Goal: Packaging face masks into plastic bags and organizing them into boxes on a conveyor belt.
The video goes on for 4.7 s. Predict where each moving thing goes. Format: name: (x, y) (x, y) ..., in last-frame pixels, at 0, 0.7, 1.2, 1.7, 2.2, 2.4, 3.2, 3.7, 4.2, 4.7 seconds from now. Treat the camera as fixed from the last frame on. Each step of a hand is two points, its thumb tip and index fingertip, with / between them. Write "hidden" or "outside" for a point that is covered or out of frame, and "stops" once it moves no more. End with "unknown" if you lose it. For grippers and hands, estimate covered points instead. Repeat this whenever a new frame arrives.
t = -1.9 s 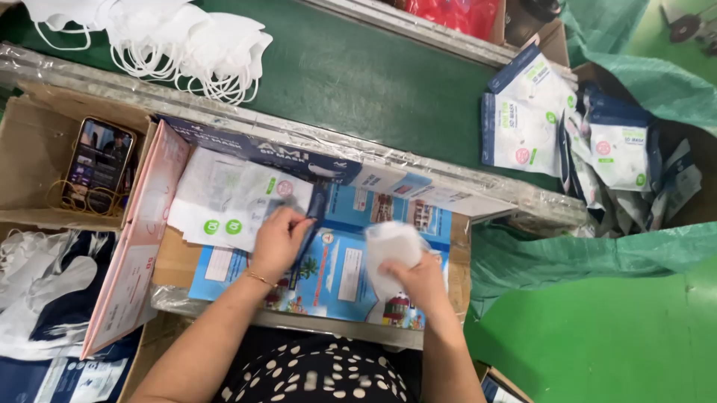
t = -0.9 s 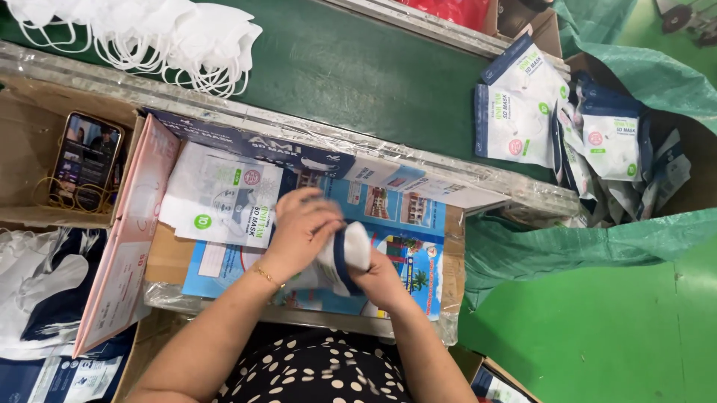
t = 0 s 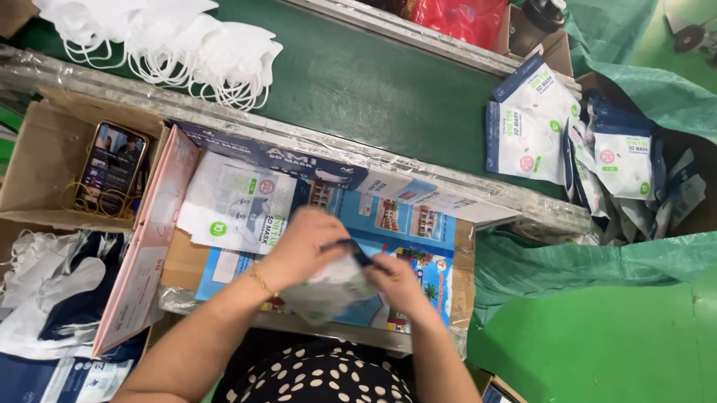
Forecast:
stack of white masks: (237, 60) (378, 177) (363, 261) (369, 254) (368, 256) (367, 259) (469, 280) (339, 260) (370, 253) hidden
white and navy mask pouch: (330, 285) (566, 147) stops
white and navy mask pouch: (247, 209) (247, 209) (247, 209) (247, 209) (247, 209) (247, 209) (264, 215) (292, 223) (312, 236) (332, 268)
left hand: (345, 245)/(343, 239) (353, 192)/(357, 180) (344, 278)/(367, 222) (353, 261)/(375, 221) (355, 268)/(372, 228) (354, 268)/(365, 227) (306, 228)/(301, 224) (330, 242)/(329, 235) (349, 252)/(345, 253) (335, 223)/(329, 225)
right hand: (374, 269)/(370, 267) (417, 241)/(422, 213) (362, 271)/(377, 244) (367, 268)/(368, 253) (357, 270)/(369, 242) (354, 271)/(362, 250) (441, 255)/(435, 255) (342, 269)/(348, 254) (354, 269)/(351, 263) (350, 278)/(359, 260)

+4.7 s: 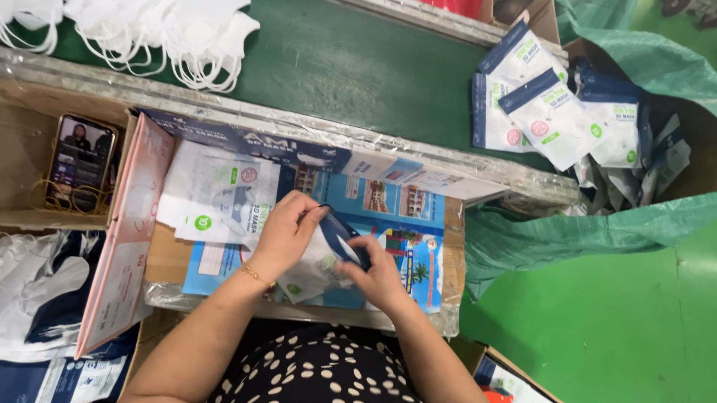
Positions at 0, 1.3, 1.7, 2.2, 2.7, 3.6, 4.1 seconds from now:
stack of white masks: (210, 37) (288, 57) (344, 229) (357, 246) (348, 256) (394, 290) (380, 235)
white and navy mask pouch: (227, 200) (227, 200) (227, 200) (227, 200) (227, 200) (232, 205) (245, 215)
left hand: (320, 211)/(314, 214) (273, 84)/(276, 58) (331, 243)/(333, 225) (332, 265)/(350, 219) (329, 253)/(342, 229) (288, 229)/(284, 206) (294, 223)/(286, 223)
right hand: (339, 266)/(348, 248) (423, 231)/(418, 221) (350, 248)/(366, 218) (348, 262)/(364, 236) (343, 267)/(361, 233) (398, 268)/(391, 259) (401, 249)/(405, 236)

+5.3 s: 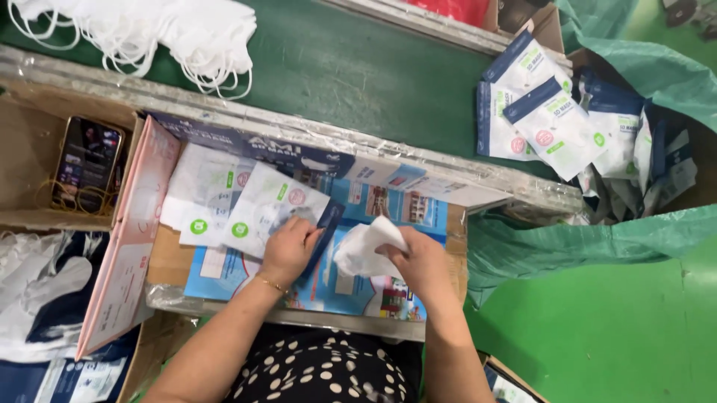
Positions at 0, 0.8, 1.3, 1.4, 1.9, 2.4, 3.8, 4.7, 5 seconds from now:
stack of white masks: (367, 249) (341, 246) (356, 235) (360, 236) hidden hidden hidden hidden hidden
stack of white masks: (211, 39) (211, 39) (211, 39) (211, 39) (211, 39) (211, 39) (352, 246) (355, 250) (409, 249)
white and navy mask pouch: (280, 213) (302, 205) (312, 215) (307, 226) (322, 258) (326, 280) hidden hidden hidden
white and navy mask pouch: (211, 201) (211, 201) (211, 201) (211, 201) (211, 201) (211, 201) (211, 201) (211, 201) (228, 199)
left hand: (320, 231)/(312, 233) (333, 241)/(325, 234) (342, 238)/(334, 239) (343, 240)/(335, 243) (324, 221)/(321, 223) (341, 257)/(342, 249) (337, 259)/(347, 212) (316, 247)/(334, 225) (278, 227)/(277, 213)
right hand: (379, 248)/(390, 227) (350, 240)/(359, 232) (355, 250)/(353, 239) (351, 256)/(346, 246) (342, 274)/(345, 251) (348, 260)/(347, 256) (353, 259)/(353, 237) (371, 271)/(362, 253) (435, 238)/(420, 228)

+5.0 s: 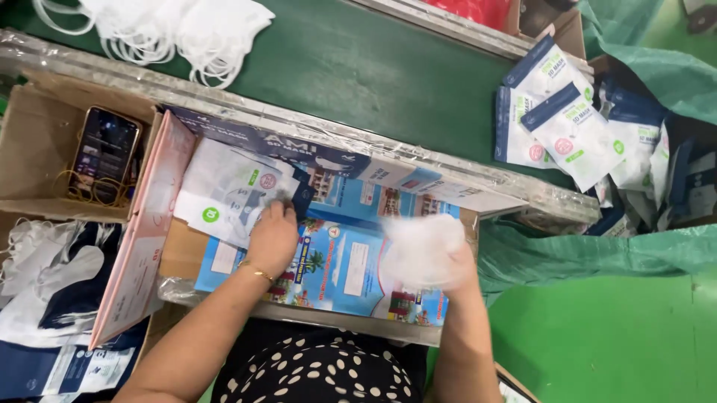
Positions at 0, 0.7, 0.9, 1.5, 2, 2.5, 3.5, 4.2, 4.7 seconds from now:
stack of white masks: (423, 252) (337, 244) (370, 238) (358, 262) hidden hidden hidden hidden hidden
stack of white masks: (221, 34) (221, 34) (221, 34) (221, 34) (221, 34) (221, 34) (358, 241) (361, 250) (382, 254)
white and navy mask pouch: (244, 197) (296, 197) (315, 205) (319, 260) (327, 275) (474, 177) hidden hidden hidden
left hand: (288, 223)/(288, 209) (339, 246)/(328, 236) (344, 241)/(339, 237) (353, 242)/(349, 242) (340, 244)/(337, 237) (298, 140)/(292, 96) (344, 269)/(351, 210) (335, 247)/(354, 215) (299, 225)/(297, 195)
right hand: (447, 241)/(432, 230) (341, 245)/(344, 238) (363, 232)/(369, 225) (356, 282)/(354, 280) (354, 268)/(358, 244) (491, 220)/(482, 216) (358, 263)/(385, 220) (351, 269)/(357, 245) (400, 271)/(388, 249)

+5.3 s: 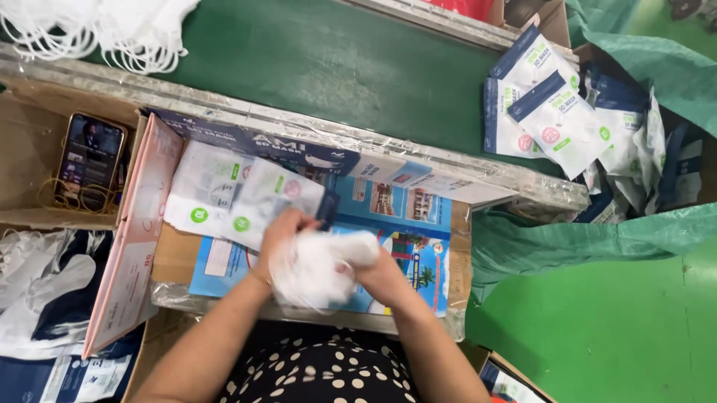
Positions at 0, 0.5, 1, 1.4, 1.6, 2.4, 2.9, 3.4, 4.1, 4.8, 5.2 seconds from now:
stack of white masks: (319, 264) (371, 233) hidden hidden hidden hidden hidden hidden hidden hidden hidden
stack of white masks: (146, 25) (146, 25) (146, 25) (146, 25) (146, 25) (373, 183) (361, 241) (359, 243) (478, 321) (329, 244) (366, 237)
white and navy mask pouch: (278, 206) (314, 208) (320, 260) (329, 279) (330, 273) (668, 179) (668, 179) hidden hidden hidden hidden
white and navy mask pouch: (213, 193) (213, 193) (213, 193) (213, 193) (213, 193) (213, 193) (213, 193) (213, 193) (237, 194) (294, 202) (314, 222)
left hand: (313, 224)/(307, 222) (342, 241)/(332, 243) (338, 240)/(340, 238) (347, 256)/(342, 251) (344, 246)/(338, 243) (346, 193)/(354, 179) (343, 252)/(358, 206) (340, 254)/(358, 217) (283, 219)/(281, 201) (329, 248)/(322, 233) (344, 240)/(339, 240)
right hand: (341, 264)/(341, 250) (357, 237)/(360, 229) (349, 285)/(338, 268) (349, 266)/(352, 247) (359, 261)/(357, 259) (395, 231)/(425, 183) (352, 256)/(361, 230) (353, 253)/(360, 238) (404, 271)/(397, 256) (335, 243)/(339, 234) (354, 248)/(350, 240)

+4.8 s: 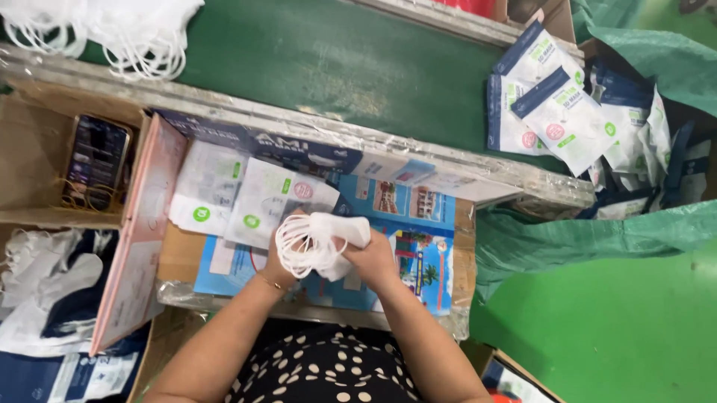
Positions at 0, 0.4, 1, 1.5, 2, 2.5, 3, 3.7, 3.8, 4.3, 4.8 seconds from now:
stack of white masks: (325, 242) (362, 233) hidden hidden hidden hidden hidden hidden hidden hidden hidden
stack of white masks: (146, 28) (146, 28) (146, 28) (146, 28) (225, 24) (352, 234) (357, 246) (488, 328) (413, 249) (333, 272) (329, 261)
white and navy mask pouch: (280, 201) (304, 221) (321, 269) (327, 270) (517, 54) stops
white and navy mask pouch: hidden (269, 208) (269, 208) (269, 208) (269, 208) (269, 208) (269, 208) (260, 210) (260, 210) (253, 237) (208, 273)
left hand: (325, 246)/(318, 231) (340, 237)/(335, 237) (336, 238)/(330, 232) (335, 237)/(335, 230) (232, 61)/(228, 27) (324, 251)/(322, 189) (335, 245)/(354, 206) (313, 237)/(309, 208) (308, 231)/(308, 210) (334, 237)/(324, 236) (338, 259)/(330, 248)
right hand: (332, 241)/(336, 231) (351, 245)/(347, 237) (348, 267)/(351, 251) (366, 255)/(367, 254) (413, 229)/(404, 221) (367, 240)/(375, 221) (349, 252)/(353, 228) (396, 262)/(391, 256) (404, 249)/(401, 247) (370, 255)/(351, 251) (349, 255)/(351, 245)

